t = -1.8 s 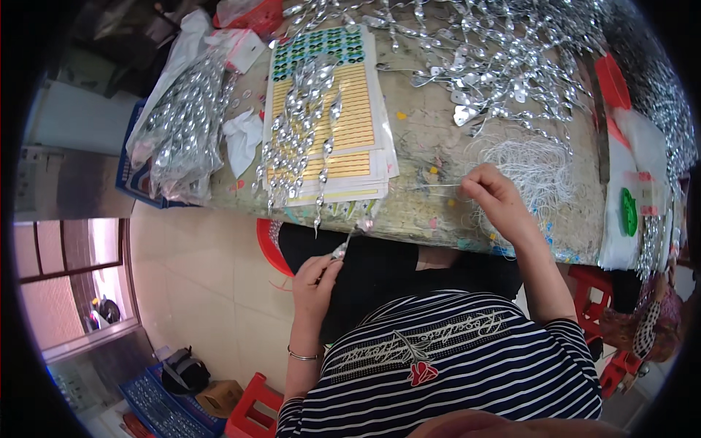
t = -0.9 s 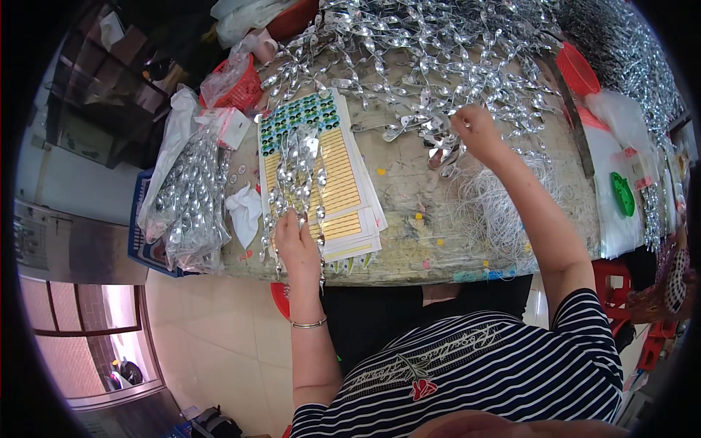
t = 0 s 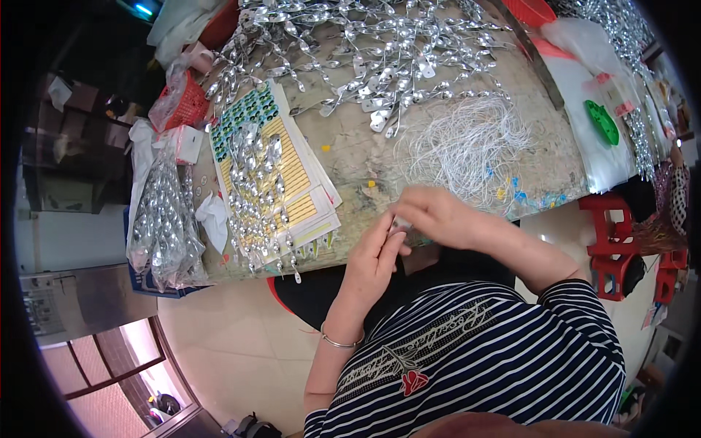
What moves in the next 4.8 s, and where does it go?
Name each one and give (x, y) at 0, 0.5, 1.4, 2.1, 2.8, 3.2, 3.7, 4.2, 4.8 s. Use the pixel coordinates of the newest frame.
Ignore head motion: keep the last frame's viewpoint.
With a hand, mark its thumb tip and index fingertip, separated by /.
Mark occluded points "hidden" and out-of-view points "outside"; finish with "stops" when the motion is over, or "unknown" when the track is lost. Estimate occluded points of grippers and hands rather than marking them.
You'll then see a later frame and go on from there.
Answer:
silver spiral rod: (396, 228) (390, 256) (357, 249) (355, 253) (356, 251) (356, 248) stops
short white string: hidden hidden (383, 205) (400, 217) (380, 236) (381, 226) (376, 239) stops
left hand: (400, 237)/(396, 208) (389, 261)/(392, 250) (373, 251)/(361, 230) (367, 254)/(369, 250) (370, 252)/(372, 249) (363, 252)/(364, 241) stops
right hand: (399, 213)/(400, 214) (425, 111)/(422, 104) (386, 224)/(390, 225) (414, 202)/(410, 197) (391, 237)/(394, 237) (391, 223)/(387, 223) (384, 240)/(384, 241) (388, 236)/(389, 238) (389, 235)/(390, 236)

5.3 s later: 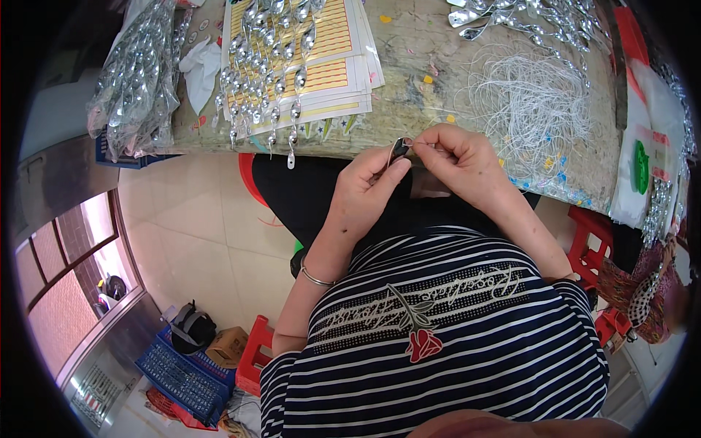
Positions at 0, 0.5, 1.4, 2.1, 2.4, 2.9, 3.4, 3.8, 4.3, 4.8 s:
silver spiral rod: (396, 152) (404, 154) (402, 185) (331, 230) (301, 248) (302, 247) (300, 257) stops
short white string: (413, 142) (415, 147) (404, 157) (411, 164) (410, 162) (424, 161) (409, 151) (413, 160) (414, 162) (414, 171)
left hand: (403, 166)/(403, 158) (404, 171)/(405, 141) (407, 169)/(413, 165) (387, 175)/(393, 170) (398, 174)/(405, 169) (402, 178)/(410, 173) (400, 167)/(407, 162) (408, 174)/(415, 167) (411, 179)/(418, 175) (411, 181)/(417, 178)
right hand: (420, 151)/(419, 153) (421, 156)/(419, 142) (413, 152)/(404, 153) (436, 156)/(434, 152) (425, 156)/(424, 151) (439, 146)/(441, 146) (437, 132)/(433, 125) (424, 153)/(417, 154) (419, 148)/(413, 148) (410, 160)/(405, 158)

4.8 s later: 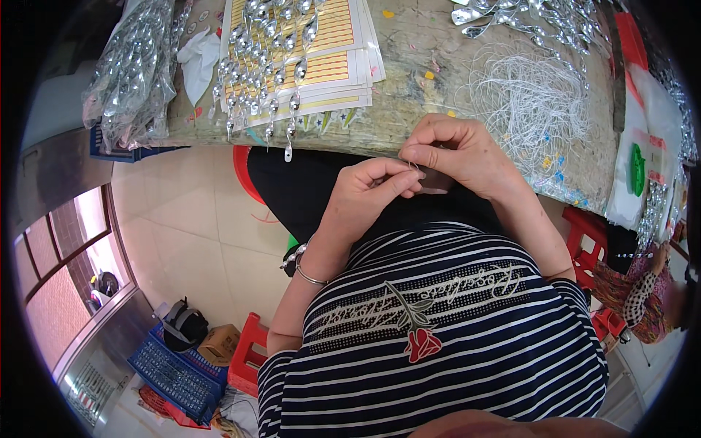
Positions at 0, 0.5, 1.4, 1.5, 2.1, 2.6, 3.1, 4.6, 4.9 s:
silver spiral rod: (295, 256) (298, 256) (297, 262) (297, 262) (306, 244) (301, 248) (304, 248) stops
short white string: (414, 165) (409, 150) (411, 155) (413, 154) (409, 153) (396, 151) stops
left hand: (411, 176)/(417, 173) (401, 157)/(406, 153) (401, 165)/(404, 159) (398, 166)/(400, 159) (401, 164)/(402, 159) (391, 157)/(398, 156) (397, 160)/(402, 162) stops
right hand: (411, 155)/(405, 152) (418, 142)/(410, 142) (424, 149)/(426, 145) (430, 145)/(435, 142) (424, 153)/(419, 155) (409, 173)/(406, 163) (421, 153)/(425, 152) (417, 159)/(412, 149) (416, 158)/(412, 147)

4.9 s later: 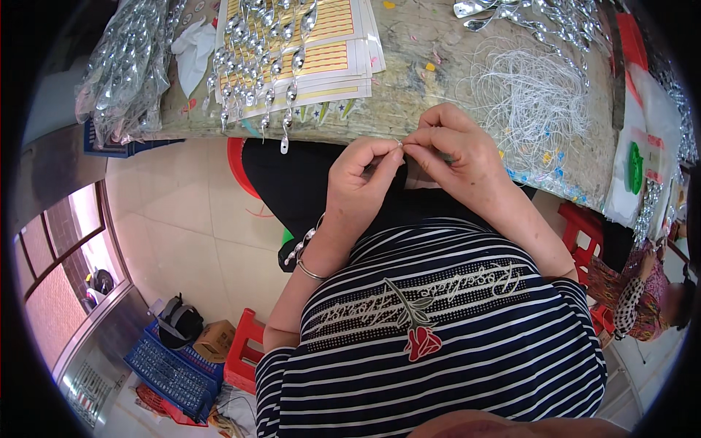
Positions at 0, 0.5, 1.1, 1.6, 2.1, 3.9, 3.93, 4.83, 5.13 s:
silver spiral rod: (303, 241) (303, 238) (302, 239) (301, 240) (301, 239) (339, 195) (334, 191) (306, 75) (319, 73)
short white string: (401, 143) (403, 143) (405, 144) (401, 145) (406, 140) (444, 112) (446, 103) hidden hidden
left hand: (399, 156)/(399, 154) (399, 155)/(403, 153) (398, 152)/(403, 150) (400, 155)/(403, 156) (400, 155)/(405, 149) (339, 207)/(344, 200) (331, 204)/(336, 198) (308, 90)/(298, 67) (314, 91)/(305, 68)
right hand: (417, 151)/(413, 139) (415, 150)/(414, 143) (419, 145)/(414, 144) (410, 147)/(407, 146) (413, 138)/(409, 137) (474, 99)/(473, 100) (477, 93)/(477, 94) (408, 86)/(406, 91) (340, 58)/(338, 54)

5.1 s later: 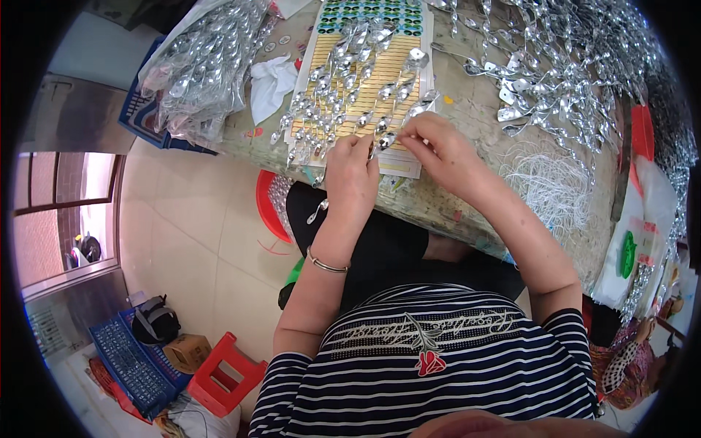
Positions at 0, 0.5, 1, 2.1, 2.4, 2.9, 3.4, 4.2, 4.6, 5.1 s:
silver spiral rod: (380, 146) (385, 148) (385, 146) (389, 142) (387, 142) (392, 142) (394, 141) (393, 139) (367, 145) (369, 150)
bunch of silver spiral rods: (342, 90) (335, 93) (339, 90) (339, 94) (352, 102) (360, 108) (365, 107) (367, 112) (358, 116) (364, 124)
left hand: (372, 160)/(370, 138) (379, 161)/(378, 140) (380, 156)/(377, 135) (385, 157)/(384, 138) (382, 152)/(379, 134) (386, 156)/(384, 137) (386, 155)/(383, 138) (387, 152)/(383, 140) (367, 154)/(359, 145) (354, 157)/(351, 148)
right hand: (405, 142)/(404, 137) (371, 113)/(355, 99) (374, 114)/(366, 107) (371, 101)/(358, 95) (378, 106)/(368, 103) (355, 83)/(330, 70) (353, 72)/(345, 72) (346, 79)/(327, 66) (354, 95)/(361, 89) (389, 156)/(373, 98)

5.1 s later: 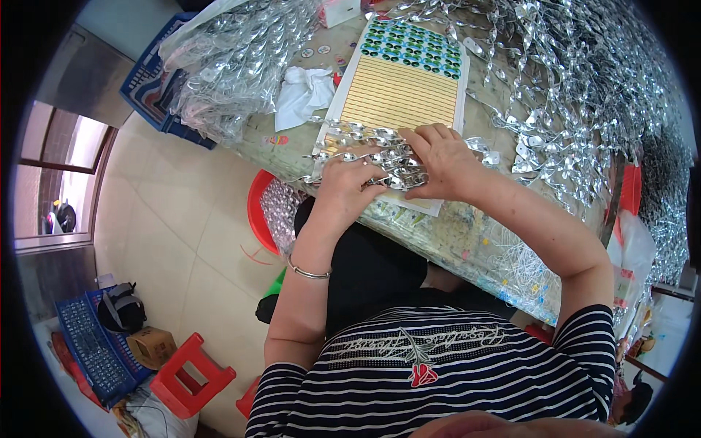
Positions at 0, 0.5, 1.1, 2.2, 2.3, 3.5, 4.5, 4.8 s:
bunch of silver spiral rods: (399, 157) (393, 153) (394, 156) (392, 156) (393, 157) (396, 156) (418, 163) (423, 166)
left hand: (380, 186)/(378, 177) (354, 208)/(354, 195) (371, 249)/(375, 240) (340, 170)/(336, 170) (341, 171)/(336, 170) (375, 183)/(372, 176) (399, 179)/(394, 160) (393, 164)/(401, 157)
right hand: (411, 190)/(407, 131) (417, 182)/(411, 131) (428, 178)/(417, 139) (404, 180)/(414, 134) (405, 179)/(414, 134) (418, 186)/(417, 139) (422, 186)/(427, 158) (423, 188)/(430, 160)

